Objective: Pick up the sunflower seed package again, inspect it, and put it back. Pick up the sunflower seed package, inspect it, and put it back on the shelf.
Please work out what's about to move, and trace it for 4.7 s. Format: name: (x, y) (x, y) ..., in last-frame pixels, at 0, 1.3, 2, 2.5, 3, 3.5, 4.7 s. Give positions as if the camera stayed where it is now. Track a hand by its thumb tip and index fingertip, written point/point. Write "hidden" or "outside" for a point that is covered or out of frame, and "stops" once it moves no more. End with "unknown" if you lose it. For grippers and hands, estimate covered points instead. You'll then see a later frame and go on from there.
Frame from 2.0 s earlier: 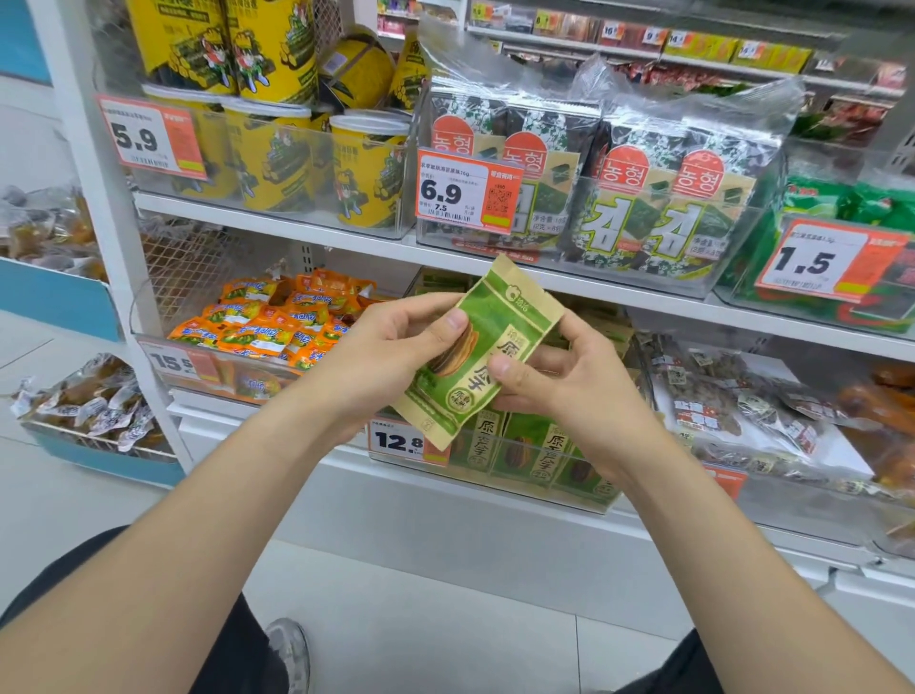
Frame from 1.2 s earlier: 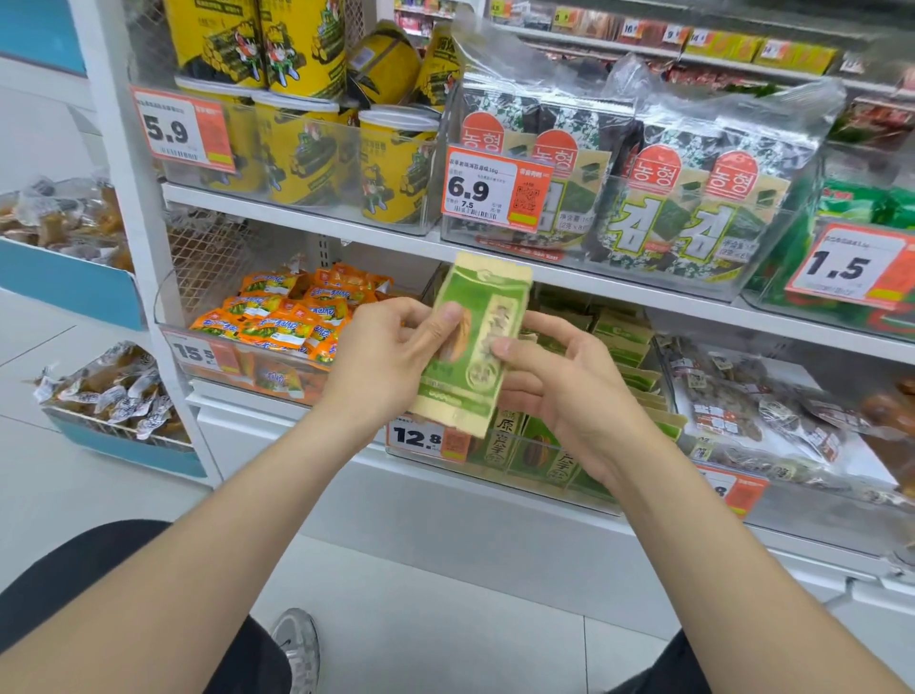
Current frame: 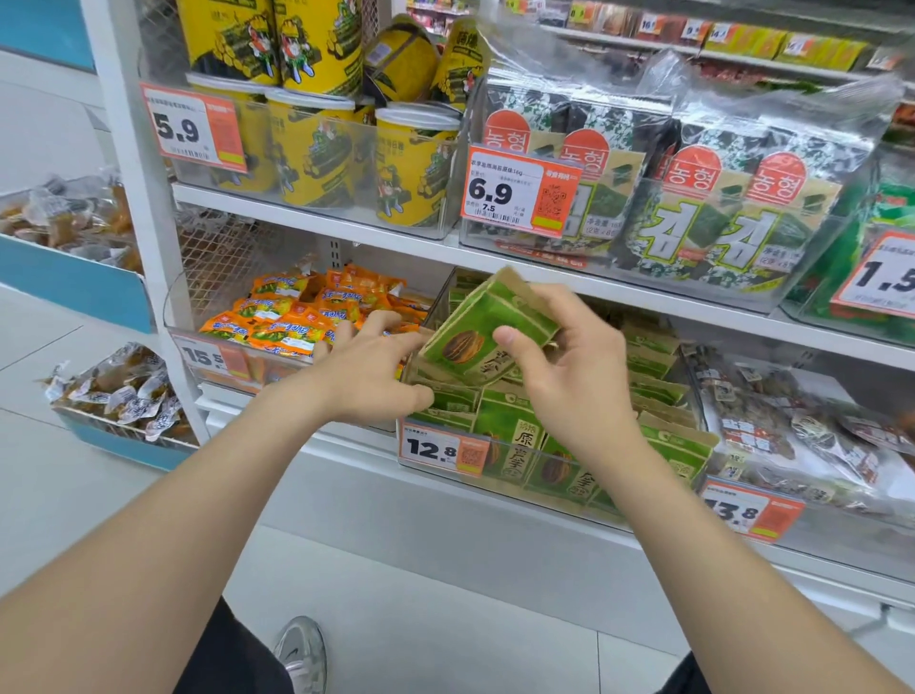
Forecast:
green sunflower seed packet: (486, 332) (454, 376) (454, 376) hidden hidden hidden hidden
green sunflower seed packet: hidden (446, 347) (545, 283) (547, 371) (554, 371) (547, 367) (557, 310)
left hand: (428, 396)/(439, 347) (439, 346)/(427, 370) (428, 365)/(436, 377) (540, 331)/(548, 325) (592, 314)/(561, 325) (560, 316)/(558, 321) (543, 358)/(546, 315)
right hand: (505, 328)/(506, 298) (462, 342)/(459, 337) (597, 258)/(605, 265) (593, 308)/(591, 323) (593, 318)/(565, 319) (577, 322)/(569, 324) (575, 344)/(583, 339)

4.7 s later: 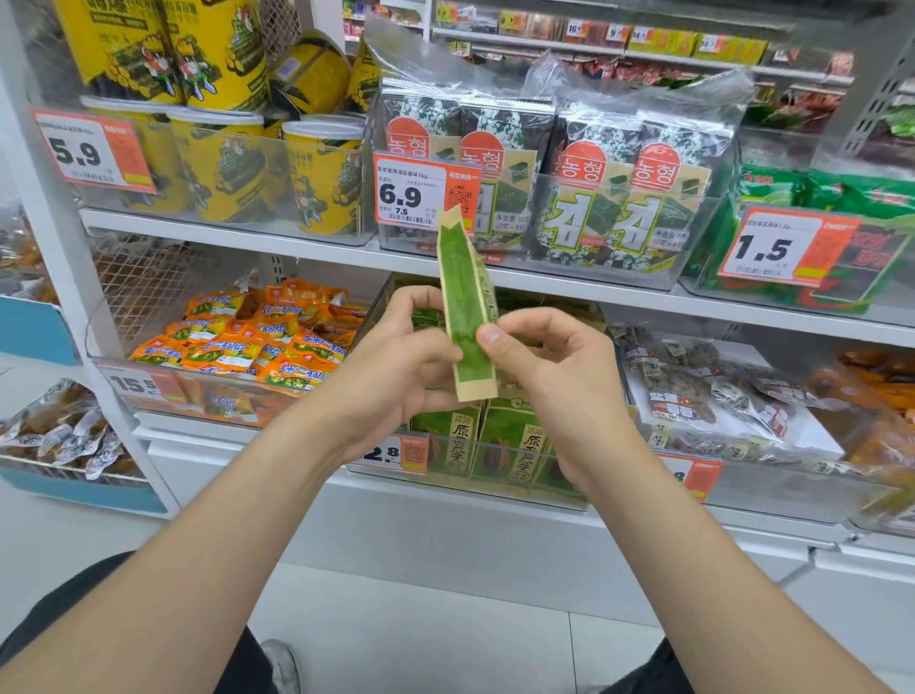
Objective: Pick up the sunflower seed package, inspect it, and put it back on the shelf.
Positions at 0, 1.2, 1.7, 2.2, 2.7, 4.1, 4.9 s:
green sunflower seed packet: (467, 303) (475, 299) (417, 373) (451, 394) (470, 415) (385, 328) (369, 360)
left hand: (459, 350)/(461, 309) (478, 340)/(460, 298) (429, 268)/(421, 300) (458, 317)/(473, 339) (476, 327)/(475, 351) (359, 409)/(373, 350) (356, 400)/(341, 385)
right hand: (485, 333)/(494, 328) (500, 337)/(493, 322) (436, 406)/(446, 400) (490, 334)/(471, 349) (491, 325)/(494, 321) (423, 304)/(400, 284) (381, 392)/(377, 374)

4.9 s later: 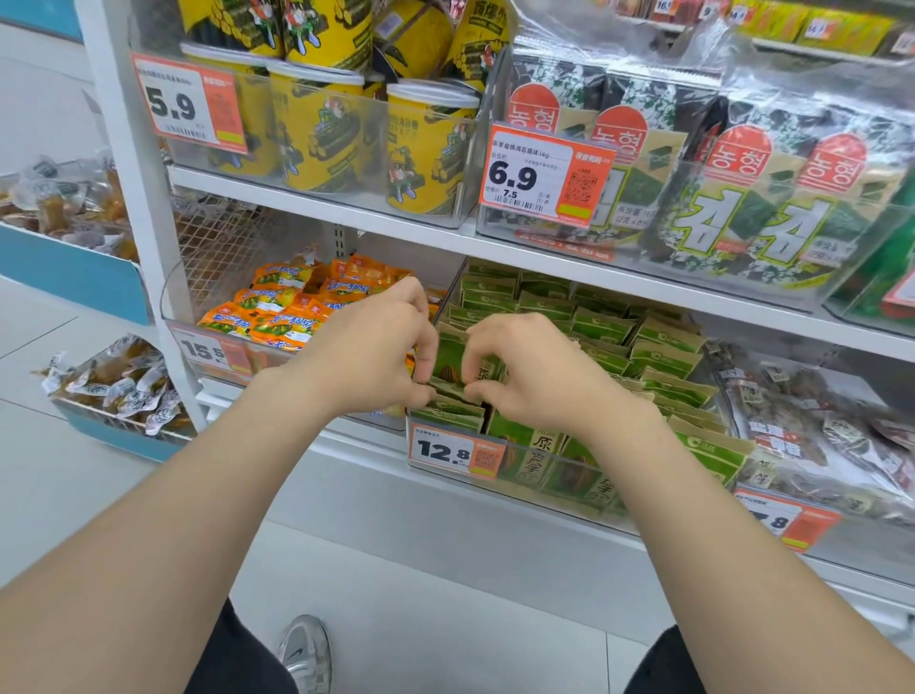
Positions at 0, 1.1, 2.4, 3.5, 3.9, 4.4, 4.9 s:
green sunflower seed packet: hidden hidden (468, 347) (569, 376) (595, 354) (601, 361) (537, 301)
left hand: (434, 397)/(421, 379) (441, 370)/(443, 370) (457, 369)/(460, 366) (571, 328)/(568, 324) (621, 272)/(596, 301) (602, 304)/(614, 312) (522, 249)/(541, 274)
right hand: (462, 391)/(460, 372) (461, 361)/(461, 347) (485, 336)/(479, 339) (619, 289)/(637, 277) (624, 300)/(613, 288) (625, 309)/(591, 315) (549, 355)/(561, 334)

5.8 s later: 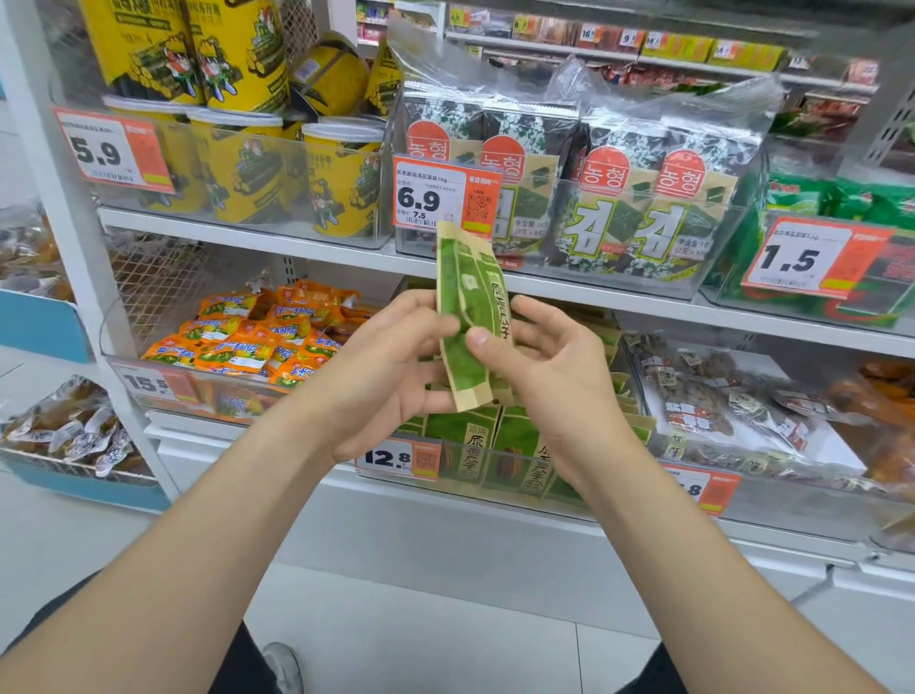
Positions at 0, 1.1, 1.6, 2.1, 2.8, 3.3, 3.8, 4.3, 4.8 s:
green sunflower seed packet: (473, 315) (475, 303) (440, 342) (463, 381) (460, 406) (461, 363) (433, 323) (392, 332) (390, 363)
left hand: (456, 328)/(471, 316) (477, 350)/(484, 307) (441, 285)/(440, 303) (466, 325)/(469, 342) (471, 327)/(472, 356) (439, 367)/(455, 351) (379, 384)/(396, 369) (385, 404)/(390, 354) (399, 402)/(396, 339)
right hand: (470, 338)/(509, 300) (490, 337)/(490, 308) (457, 370)/(464, 327) (498, 333)/(481, 337) (499, 315)/(488, 331) (483, 329)/(489, 311) (464, 316)/(468, 284) (419, 325)/(412, 304) (415, 353)/(408, 342)

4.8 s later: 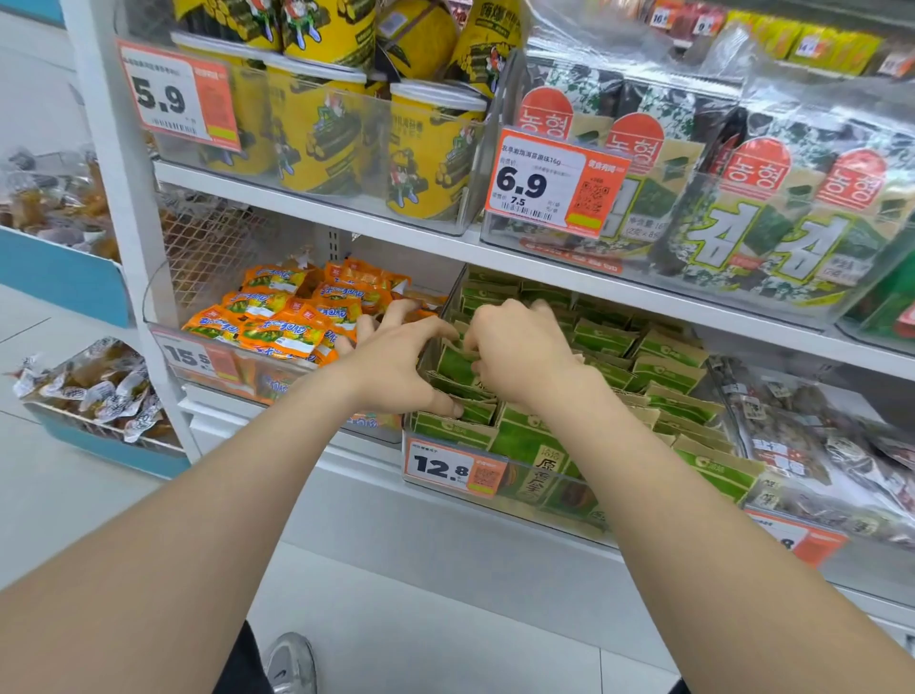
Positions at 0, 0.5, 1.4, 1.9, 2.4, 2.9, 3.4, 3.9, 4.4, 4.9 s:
green sunflower seed packet: hidden hidden (467, 339) (460, 343) (543, 292) (574, 359) (584, 367) (588, 373) (531, 329) (578, 308)
left hand: (461, 409)/(460, 337) (464, 409)/(460, 338) (464, 364)/(458, 371) (462, 357)/(456, 363) (438, 352)/(458, 361) (571, 304)/(575, 285) (624, 294)/(602, 315) (604, 306)/(606, 328) (516, 258)/(531, 278) (572, 365)/(561, 292)
right hand: (480, 355)/(472, 341) (453, 378)/(455, 343) (483, 339)/(478, 328) (488, 344)/(477, 338) (604, 241)/(594, 225) (648, 273)/(641, 273) (613, 320)/(613, 305) (638, 302)/(598, 315) (532, 382)/(558, 334) (594, 344)/(576, 357)

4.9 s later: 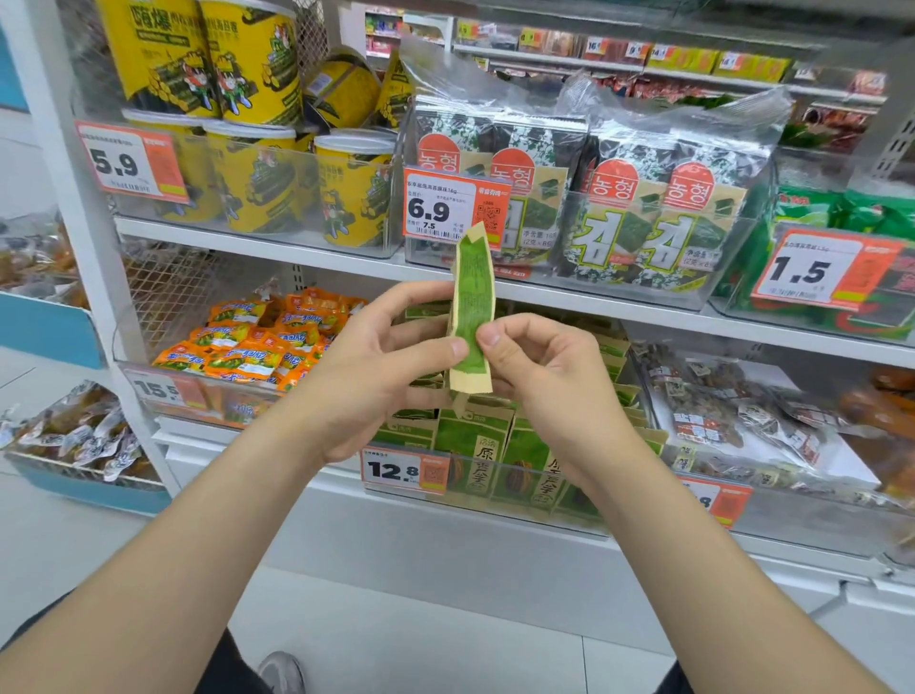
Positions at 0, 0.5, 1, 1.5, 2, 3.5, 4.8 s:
green sunflower seed packet: (472, 309) (479, 336) (461, 313) (441, 324) (449, 322) (463, 382) (454, 374)
left hand: (468, 355)/(462, 297) (485, 392)/(481, 333) (437, 362)/(465, 332) (481, 345)/(463, 331) (467, 361)/(473, 334) (463, 336)/(474, 333) (423, 326)/(443, 379)
right hand: (489, 337)/(478, 350) (467, 351)/(493, 313) (501, 326)/(472, 325) (474, 335)/(470, 343) (476, 338)/(469, 341) (509, 323)/(482, 342) (508, 327)/(499, 339)

